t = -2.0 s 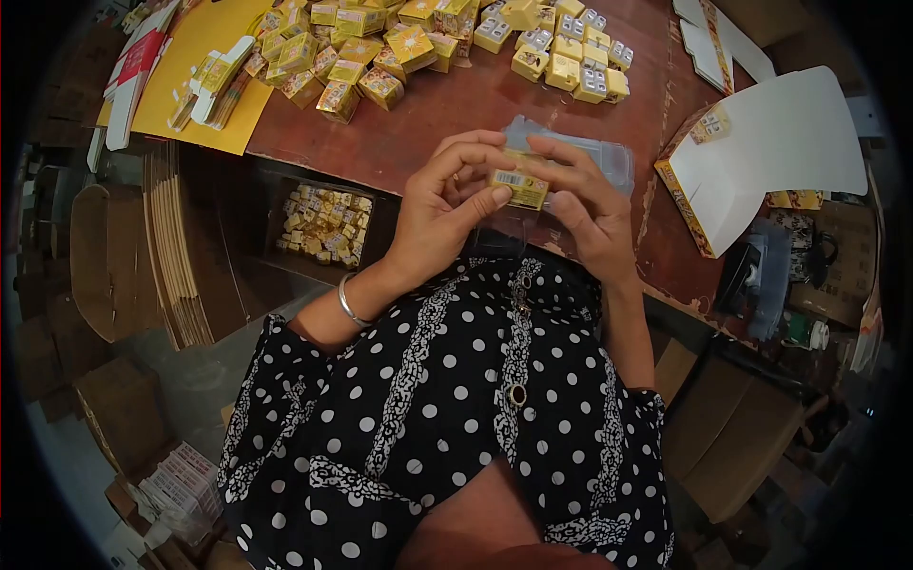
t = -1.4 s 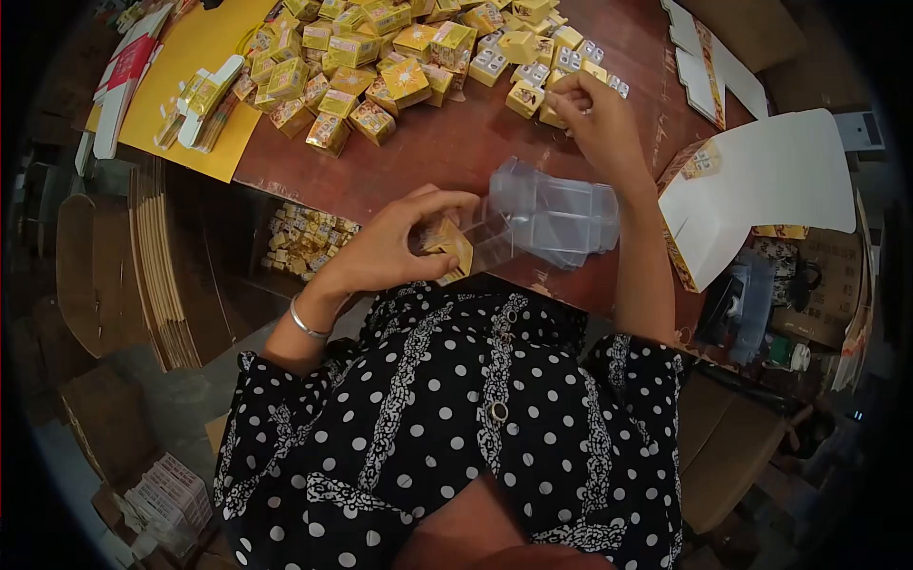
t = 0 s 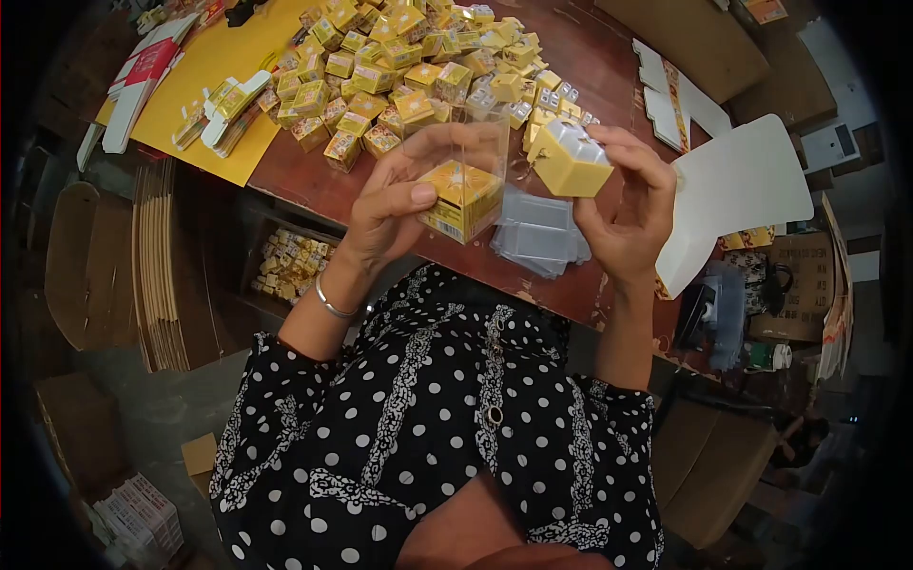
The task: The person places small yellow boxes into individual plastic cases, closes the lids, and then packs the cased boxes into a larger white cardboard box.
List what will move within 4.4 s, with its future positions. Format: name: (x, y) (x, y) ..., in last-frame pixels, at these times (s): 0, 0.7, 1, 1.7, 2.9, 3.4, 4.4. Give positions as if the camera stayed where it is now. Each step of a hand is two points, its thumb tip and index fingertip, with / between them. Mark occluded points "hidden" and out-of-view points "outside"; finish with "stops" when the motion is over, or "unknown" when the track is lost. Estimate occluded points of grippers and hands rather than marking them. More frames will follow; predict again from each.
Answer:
small yellow printed box: (459, 199) (486, 216) (485, 215) (526, 262) (501, 360) (500, 354) (549, 347)
clear plastic case: (465, 180) (487, 190) (495, 195) (534, 232) (506, 344) (506, 337) (560, 328)
yellow keychain toy with white keys: (571, 158) (548, 177) (587, 178) (535, 218) (505, 340) (506, 332) (550, 324)
left hand: (428, 190)/(475, 132) (468, 208)/(505, 155) (487, 226)/(492, 167) (528, 259)/(523, 174) (508, 323)/(516, 314) (497, 333)/(515, 315) (553, 316)/(567, 304)
right hand: (578, 189)/(601, 143) (554, 205)/(572, 164) (601, 197)/(619, 168) (578, 216)/(595, 166) (521, 324)/(528, 316) (524, 329)/(531, 321) (702, 337)/(698, 340)

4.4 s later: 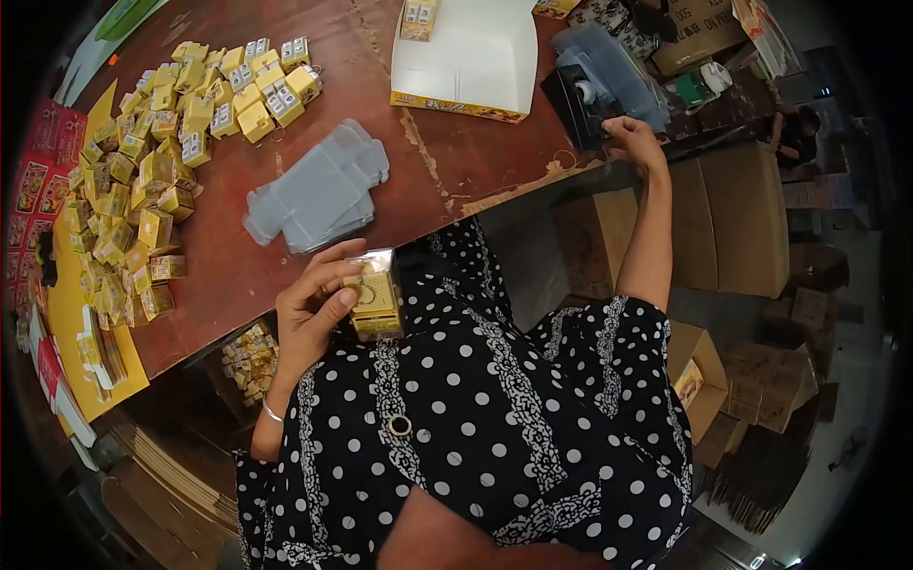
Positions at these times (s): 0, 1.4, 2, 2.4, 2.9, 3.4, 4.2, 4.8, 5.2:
small yellow printed box: (378, 323) (336, 223) (362, 250) (387, 251) (415, 246) (424, 242) (388, 208) (370, 205) (371, 203)
clear plastic case: (374, 294) (349, 210) (356, 218) (365, 222) (414, 255) (423, 246) (389, 219) (361, 210) (366, 211)
yellow keychain toy with white keys: (371, 291) (350, 212) (351, 210) (355, 216) (409, 280) (420, 268) (392, 254) (336, 229) (346, 236)
left hand: (354, 293)/(360, 264) (361, 247)/(351, 233) (358, 248)/(342, 231) (356, 241)/(324, 198) (400, 281)/(400, 220) (408, 280)/(405, 225) (380, 256)/(352, 184) (361, 242)/(330, 196) (366, 244)/(331, 195)
right hand: (605, 120)/(603, 125) (394, 232)/(402, 155) (378, 213)/(392, 148) (384, 249)/(365, 173) (602, 106)/(597, 109) (605, 123)/(604, 131) (626, 132)/(625, 134) (410, 220)/(426, 132) (401, 209)/(423, 133)

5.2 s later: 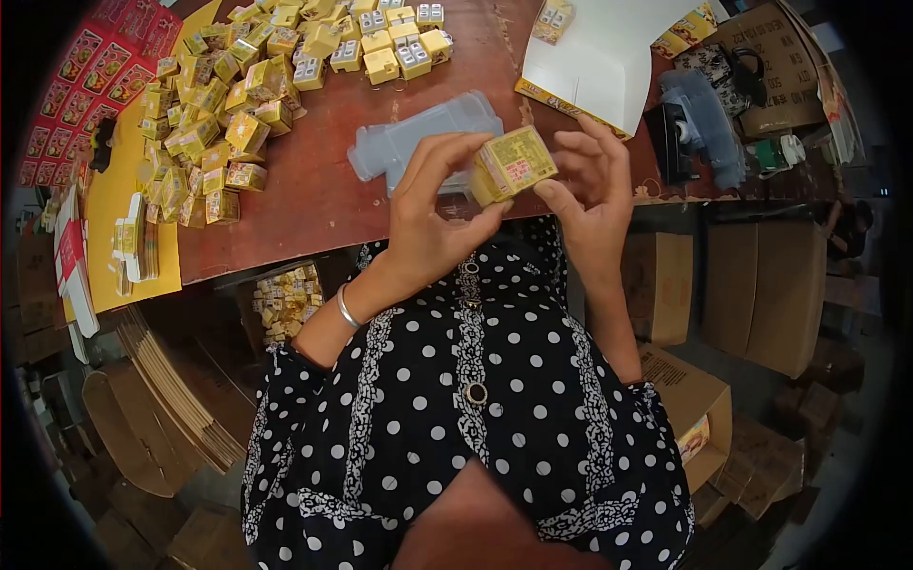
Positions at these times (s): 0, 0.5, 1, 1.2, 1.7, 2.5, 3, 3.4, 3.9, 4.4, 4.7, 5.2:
small yellow printed box: (516, 162) (521, 171) (558, 154) (598, 55) (572, 37) stops
clear plastic case: (509, 168) (512, 170) (552, 127) (607, 42) (577, 28) stops
yellow keychain toy with white keys: (486, 184) (488, 172) (551, 113) (613, 33) (581, 20) stops
clear plastic case: hidden hidden hidden hidden hidden (447, 130) (441, 132) (441, 130) (439, 160) (406, 192) (329, 224) (324, 218)
left hand: (496, 199)/(490, 141) (499, 202)/(495, 142) (504, 173)/(538, 154) (489, 103)/(496, 50) (560, 44)/(549, 17) (427, 147)/(415, 102) (428, 128)/(405, 93) (419, 123)/(412, 109) (441, 183)/(432, 128) (385, 191)/(388, 157) (295, 205)/(330, 174) (314, 233)/(303, 199)
right hand: (538, 178)/(574, 119) (574, 160)/(554, 113) (576, 109)/(554, 91) (611, 55)/(622, 37) (580, 39)/(592, 29) (571, 96)/(572, 78) (493, 115)/(487, 97) (491, 116)/(483, 97) (480, 190)/(445, 143) (450, 134)/(434, 133) (372, 83)/(367, 92) (261, 92)/(255, 58)

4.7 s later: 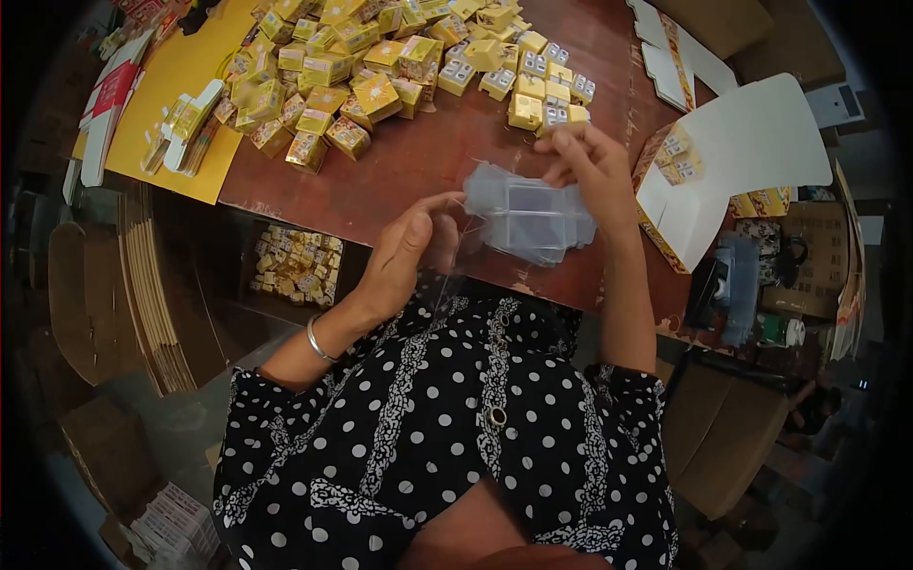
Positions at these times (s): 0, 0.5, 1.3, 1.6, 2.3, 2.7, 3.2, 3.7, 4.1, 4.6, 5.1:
clear plastic case: (445, 249) (428, 233) (416, 233) (413, 227) (391, 197) (412, 211) (438, 224) (452, 230) (489, 230) (493, 302) (490, 311)
small yellow printed box: (419, 56) (418, 53) (468, 105) (450, 115) (451, 107) (445, 164) (470, 185) (476, 190) (492, 215) (494, 293) (494, 300)
left hand: (431, 218)/(462, 201) (417, 244)/(414, 202) (405, 236)/(401, 205) (401, 234)/(396, 204) (390, 214)/(376, 174) (421, 214)/(400, 160) (456, 235)/(430, 163) (464, 228)/(434, 156) (477, 233)/(473, 190) (487, 289)/(485, 274) (491, 286)/(493, 277)
right hand: (547, 146)/(533, 147) (416, 69)/(427, 32) (468, 123)/(474, 90) (449, 136)/(473, 109) (454, 123)/(455, 88) (454, 180)/(446, 138) (487, 195)/(476, 161) (489, 202)/(486, 175) (499, 232)/(505, 187) (510, 283)/(520, 271) (505, 283)/(513, 277)

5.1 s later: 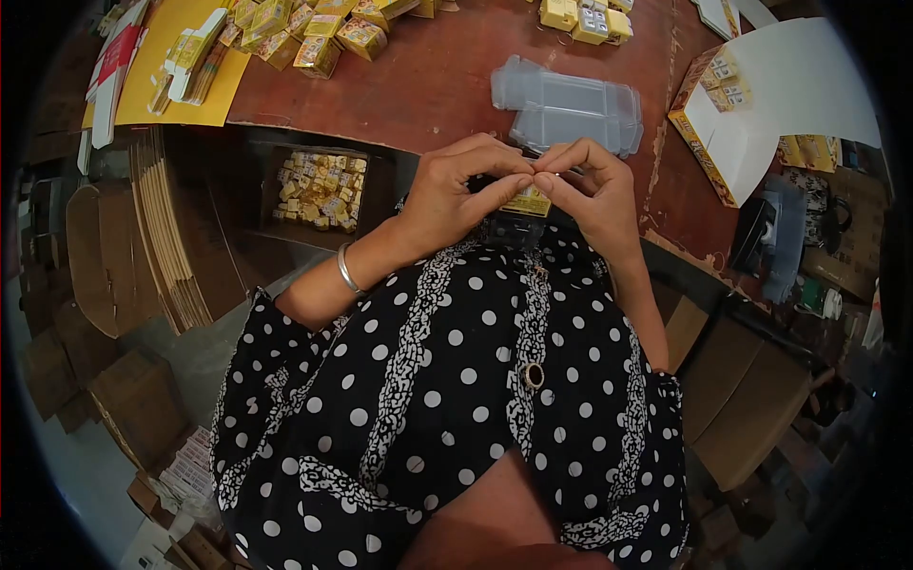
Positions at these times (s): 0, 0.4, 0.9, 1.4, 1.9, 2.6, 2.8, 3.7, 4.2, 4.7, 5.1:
clear plastic case: (522, 211) (521, 213) (522, 185) (498, 176) (475, 133) (452, 101) (460, 109) (440, 66) (486, 99) (542, 122) (548, 116)
small yellow printed box: (526, 199) (524, 199) (523, 172) (483, 185) (465, 143) (451, 122) (460, 128) (444, 92) (485, 126) (538, 139) (538, 159)
yellow keychain toy with white keys: (558, 13) (558, 13) (558, 13) (558, 13) (551, 7) (567, 36) (592, 39) (511, 8) (574, 49) (600, 42) (552, 100)
left hand: (523, 180)/(525, 169) (518, 177)/(521, 169) (503, 188)/(513, 162) (499, 199)/(506, 150) (463, 156)/(457, 111) (428, 113)/(445, 68) (439, 127)/(454, 67) (399, 105)/(458, 14) (456, 103)/(504, 36) (542, 134)/(532, 69) (537, 135)/(519, 47)
right hand: (539, 178)/(549, 172) (541, 176)/(550, 180) (536, 203)/(549, 166) (553, 156)/(538, 113) (537, 6)/outside (593, 40)/(547, 1) (603, 79)/outside (568, 83)/(596, 6) (585, 75)/(604, 14) (597, 67)/(655, 14) (595, 121)/(623, 40)

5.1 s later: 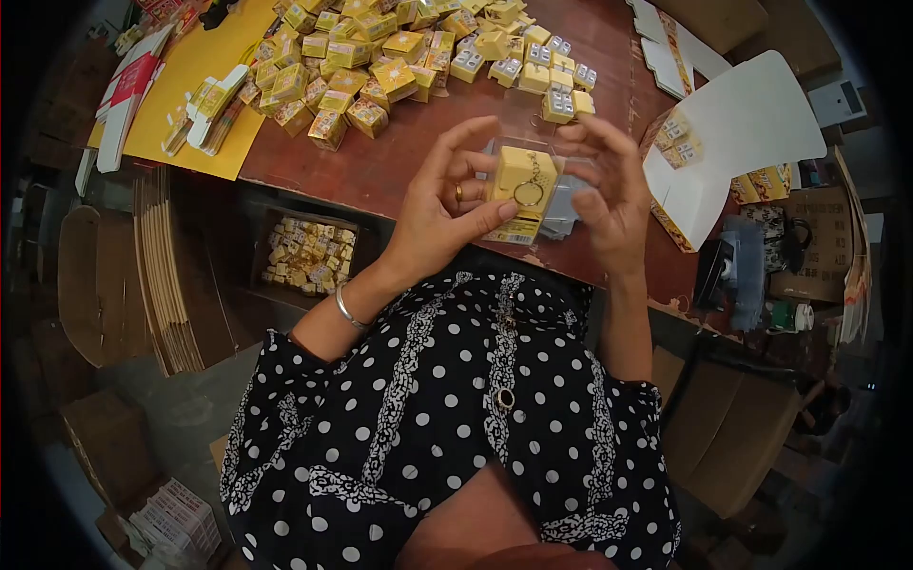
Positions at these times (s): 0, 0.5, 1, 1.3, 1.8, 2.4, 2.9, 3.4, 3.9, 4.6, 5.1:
clear plastic case: (522, 191) (510, 284) (510, 295) (509, 301) (510, 298) (556, 277) (563, 283) (574, 287) (605, 254) (612, 230) (612, 247)
small yellow printed box: (515, 224) (503, 306) (504, 314) (504, 316) (505, 313) (544, 299) (552, 306) (563, 309) (591, 280) (590, 229) (599, 273)
yellow keychain toy with white keys: (525, 178) (516, 276) (516, 290) (515, 296) (517, 289) (578, 272) (587, 280) (598, 284) (628, 252) (634, 237) (633, 243)
left hand: (515, 205)/(502, 138) (508, 272)/(511, 242) (509, 283)/(516, 268) (508, 280)/(517, 268) (505, 286)/(518, 273) (539, 278)/(557, 261) (550, 283)/(566, 270) (561, 284)/(575, 266) (592, 256)/(607, 233) (590, 255)/(613, 253) (604, 262)/(617, 237)
right hand: (556, 192)/(576, 128) (528, 277)/(538, 254) (530, 288)/(531, 278) (524, 282)/(531, 274) (528, 286)/(537, 281) (737, 300)/(733, 300) (727, 300)/(721, 304) (720, 311)/(716, 314) (736, 305)/(738, 300) (630, 258)/(651, 222) (610, 254)/(636, 226)

